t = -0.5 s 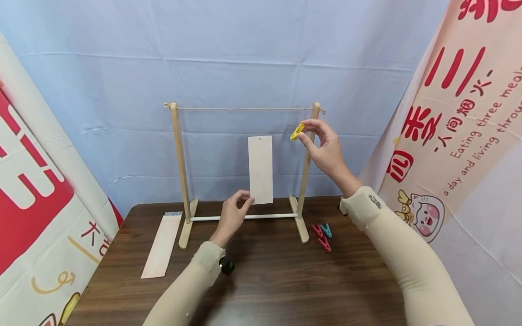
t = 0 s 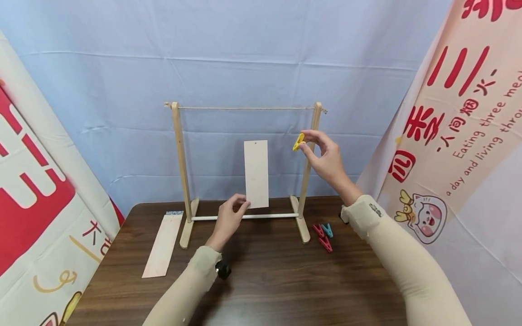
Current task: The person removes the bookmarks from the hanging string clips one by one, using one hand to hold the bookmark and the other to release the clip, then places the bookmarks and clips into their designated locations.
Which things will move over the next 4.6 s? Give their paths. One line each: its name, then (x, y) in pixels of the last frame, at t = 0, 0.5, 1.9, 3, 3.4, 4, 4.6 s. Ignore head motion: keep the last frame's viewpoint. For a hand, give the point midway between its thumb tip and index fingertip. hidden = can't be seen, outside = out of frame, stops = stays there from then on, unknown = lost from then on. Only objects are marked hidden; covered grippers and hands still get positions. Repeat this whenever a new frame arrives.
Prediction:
pale wooden bookmark: (257, 174) (251, 179) (239, 191) (228, 203) (225, 207) (217, 214) (208, 219)
yellow clip: (299, 141) (298, 152) (300, 173) (311, 189) (314, 195) (318, 203) (322, 210)
left hand: (255, 202) (251, 206) (238, 218) (224, 228) (221, 232) (212, 239) (203, 245)
right hand: (307, 140) (307, 151) (307, 173) (318, 187) (321, 193) (323, 200) (328, 207)

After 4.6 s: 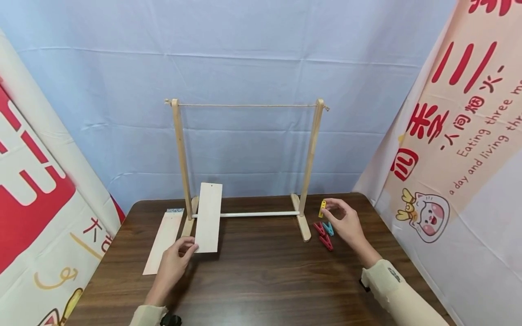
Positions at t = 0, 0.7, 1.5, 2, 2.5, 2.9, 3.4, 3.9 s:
pale wooden bookmark: (209, 217) (193, 221) (174, 228) (162, 232) (160, 235) (160, 237) (161, 239) (164, 242)
yellow clip: (323, 208) (327, 215) (330, 220) (332, 224) (335, 230) (337, 234) stops
left hand: (203, 243) (188, 247) (167, 256) (156, 258) stops
right hand: (330, 205) (334, 212) (335, 217) (336, 221) (338, 226) (339, 233) stops

